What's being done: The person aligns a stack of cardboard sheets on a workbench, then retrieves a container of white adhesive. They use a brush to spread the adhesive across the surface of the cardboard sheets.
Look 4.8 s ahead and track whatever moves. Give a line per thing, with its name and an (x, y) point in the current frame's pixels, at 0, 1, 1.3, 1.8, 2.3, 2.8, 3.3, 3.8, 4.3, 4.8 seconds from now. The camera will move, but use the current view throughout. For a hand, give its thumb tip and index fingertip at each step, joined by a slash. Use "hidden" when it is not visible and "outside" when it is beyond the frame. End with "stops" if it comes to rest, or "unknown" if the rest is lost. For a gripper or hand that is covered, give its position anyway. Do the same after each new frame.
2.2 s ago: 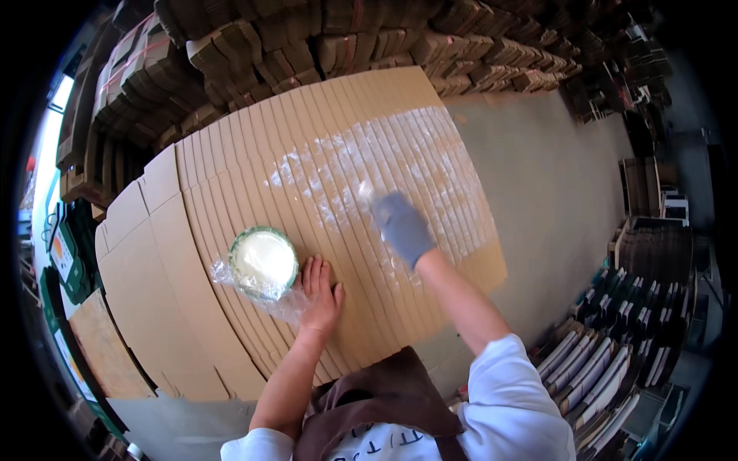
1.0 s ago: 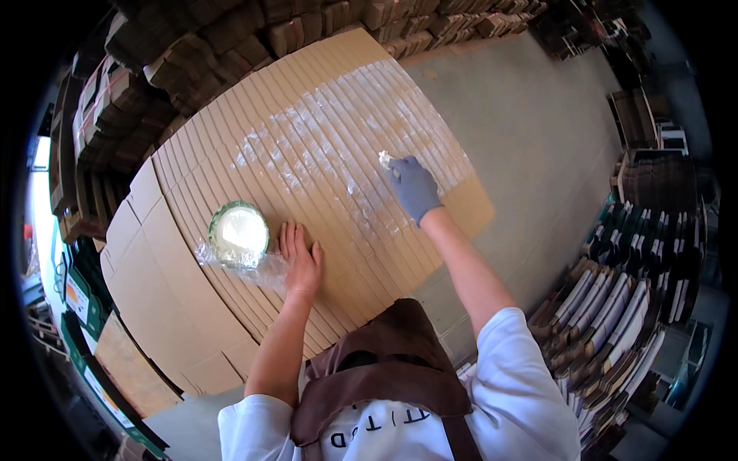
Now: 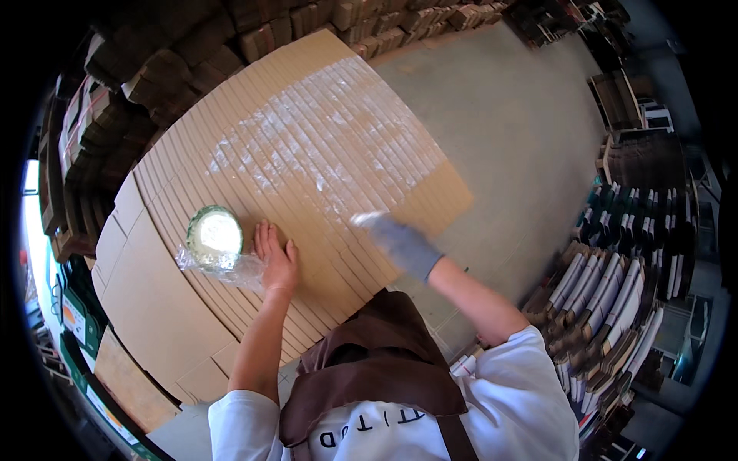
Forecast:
glue brush: (368, 220) (403, 167) (368, 142) (347, 105) (383, 106) (382, 176) (316, 229) (300, 249) (309, 186) (325, 186)
left hand: (288, 242)/(271, 224) (284, 250)/(266, 231) (286, 250)/(269, 230) (288, 250)/(269, 231) (291, 248)/(273, 228) (292, 245)/(272, 225) (279, 284)/(270, 265) stops
right hand: (380, 232)/(374, 225) (418, 165)/(414, 165) (386, 142)/(385, 140) (352, 113)/(352, 112) (382, 112)/(382, 116) (385, 184)/(385, 180) (330, 247)/(328, 235) (310, 223)/(314, 227) (314, 209)/(318, 208) (331, 198)/(332, 195)

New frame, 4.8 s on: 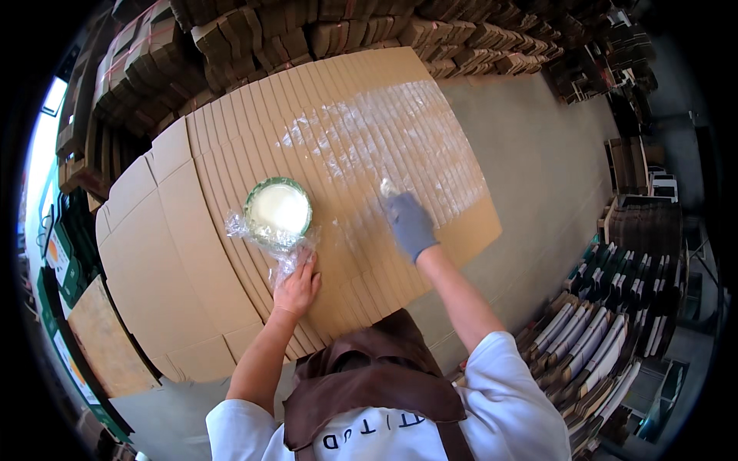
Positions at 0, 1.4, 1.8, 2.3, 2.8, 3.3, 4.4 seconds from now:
glue brush: (390, 191) (362, 273) (381, 265) (403, 208) (340, 211) (400, 128) (318, 122)
right hand: (393, 204)/(394, 202) (376, 281)/(376, 278) (379, 275)/(387, 266) (391, 228)/(392, 229) (358, 191)/(357, 195) (404, 122)/(403, 126) (323, 142)/(315, 139)

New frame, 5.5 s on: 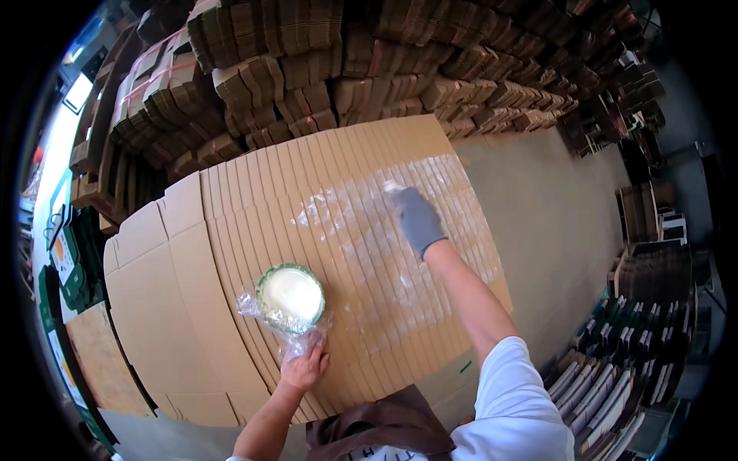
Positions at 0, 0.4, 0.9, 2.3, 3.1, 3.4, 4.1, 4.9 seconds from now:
glue brush: (395, 191) (389, 188) (405, 170) (464, 166) (439, 207) (446, 197) (437, 187) (484, 217)
left hand: (327, 356)/(324, 337) (328, 354)/(323, 335) (313, 362)/(309, 343) (307, 367)/(302, 349) (305, 368)/(299, 349) (307, 367)/(302, 347) (314, 361)/(310, 340) (305, 365)/(302, 341)
right hand: (408, 197)/(406, 195) (397, 205)/(393, 201) (407, 188)/(401, 182) (467, 169)/(465, 168) (454, 206)/(451, 204) (463, 197)/(459, 199) (442, 201)/(441, 201) (491, 226)/(489, 220)

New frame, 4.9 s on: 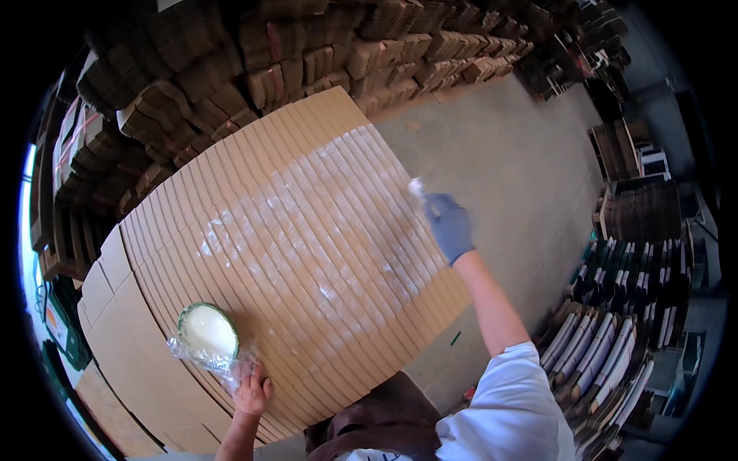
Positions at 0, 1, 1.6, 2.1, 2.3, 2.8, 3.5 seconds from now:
glue brush: (421, 194) (235, 242) (206, 306) (238, 259) (232, 266) (174, 295) (163, 364)
green glue bowl with plastic wrap: (208, 333) (208, 333) (208, 333) (223, 320) (219, 323) (171, 344) (156, 365)
left hand: (267, 384)/(256, 363) (280, 375)/(271, 357) (277, 383)/(271, 377) (216, 341)/(216, 322) (215, 343)/(215, 325) (175, 360)/(175, 343) (187, 374)/(190, 369)
right hand: (431, 203)/(429, 196) (249, 255)/(249, 247) (228, 302)/(221, 296) (271, 253)/(258, 252) (264, 259)/(252, 257) (198, 281)/(188, 283) (176, 373)/(166, 367)

